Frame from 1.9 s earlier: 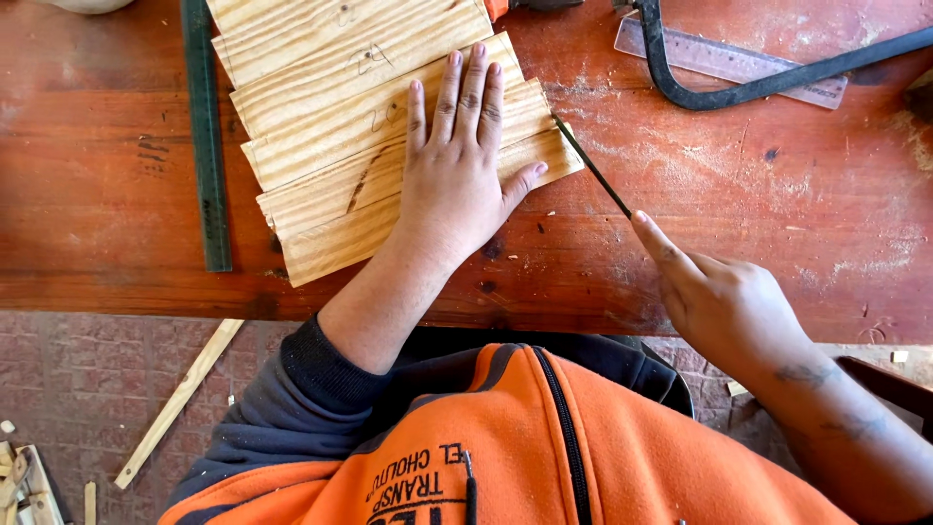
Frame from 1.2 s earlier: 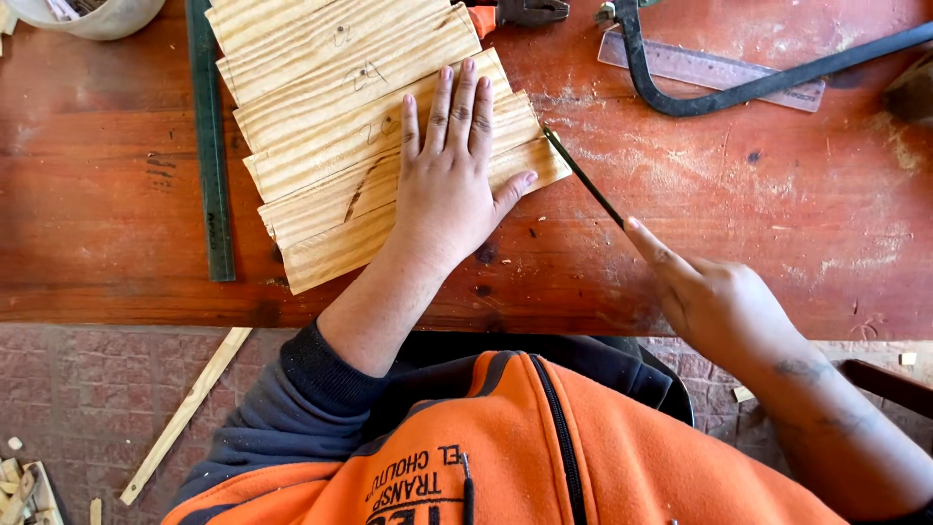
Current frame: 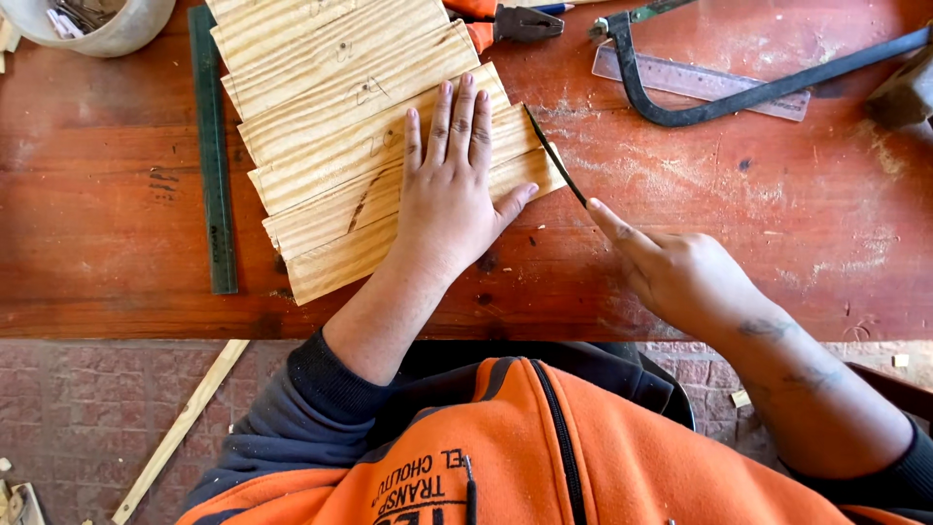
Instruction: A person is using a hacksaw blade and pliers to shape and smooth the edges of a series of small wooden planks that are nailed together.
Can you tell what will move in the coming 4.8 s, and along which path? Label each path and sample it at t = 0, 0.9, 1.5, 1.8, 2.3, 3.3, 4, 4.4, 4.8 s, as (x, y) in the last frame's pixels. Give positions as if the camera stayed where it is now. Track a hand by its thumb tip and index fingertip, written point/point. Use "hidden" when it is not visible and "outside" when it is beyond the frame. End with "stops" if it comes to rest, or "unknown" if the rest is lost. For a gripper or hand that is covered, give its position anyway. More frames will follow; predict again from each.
dark hacksaw blade: (560, 166) (616, 201) (627, 208) (618, 230) (573, 231) (562, 226) (553, 217) (564, 232) (552, 219)
nailed-together wooden plank panel: (373, 128) (375, 110) (376, 135) stops
left hand: (536, 182)/(484, 90) (529, 217)/(487, 99) (508, 261)/(522, 185) (518, 298)/(567, 270) (520, 239)/(492, 151) (524, 230)/(493, 149) (518, 232)/(497, 153) stops
right hand: (633, 270)/(600, 206) (659, 264)/(651, 231) (664, 281)/(658, 237) (650, 294)/(641, 225) (621, 312)/(605, 254) (606, 309)/(587, 252) (598, 304)/(576, 248) (604, 314)/(583, 257) (599, 304)/(576, 247)

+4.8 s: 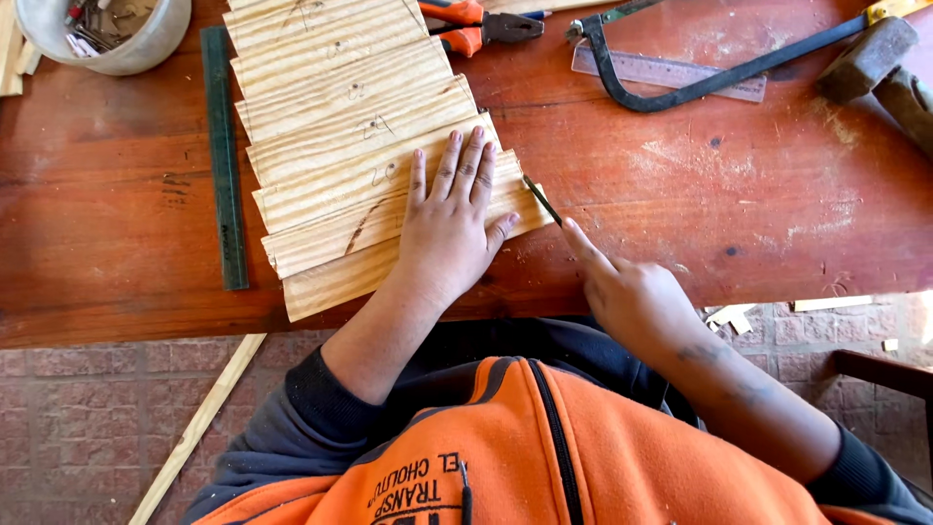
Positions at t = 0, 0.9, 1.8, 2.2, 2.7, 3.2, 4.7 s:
dark hacksaw blade: (545, 204) (563, 213) (560, 226) (562, 227) (561, 229) (560, 232) (564, 245)
right hand: (594, 281)/(569, 228) (605, 292)/(581, 236) (599, 304)/(575, 248) (604, 306)/(578, 249) (601, 310)/(577, 253) (600, 311)/(576, 257) (602, 323)/(580, 272)

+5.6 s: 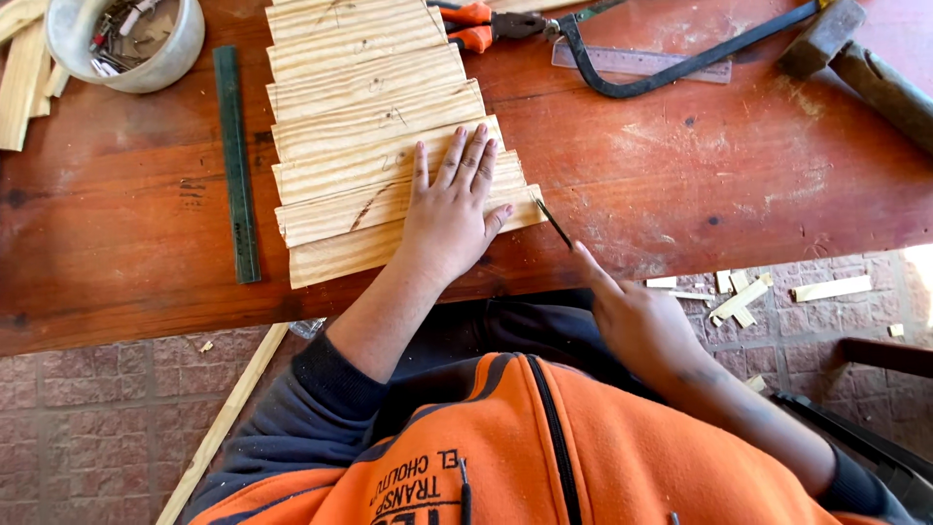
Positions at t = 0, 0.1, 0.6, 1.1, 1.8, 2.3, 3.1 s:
dark hacksaw blade: (557, 227) (545, 210) (560, 238) (544, 217) (554, 226) (541, 202) (553, 228)
right hand: (594, 293)/(572, 250) (585, 286)/(563, 241) (603, 303)/(578, 252) (587, 291)/(563, 240) (593, 300)/(570, 250) (582, 284)/(558, 233) (590, 293)/(567, 245)

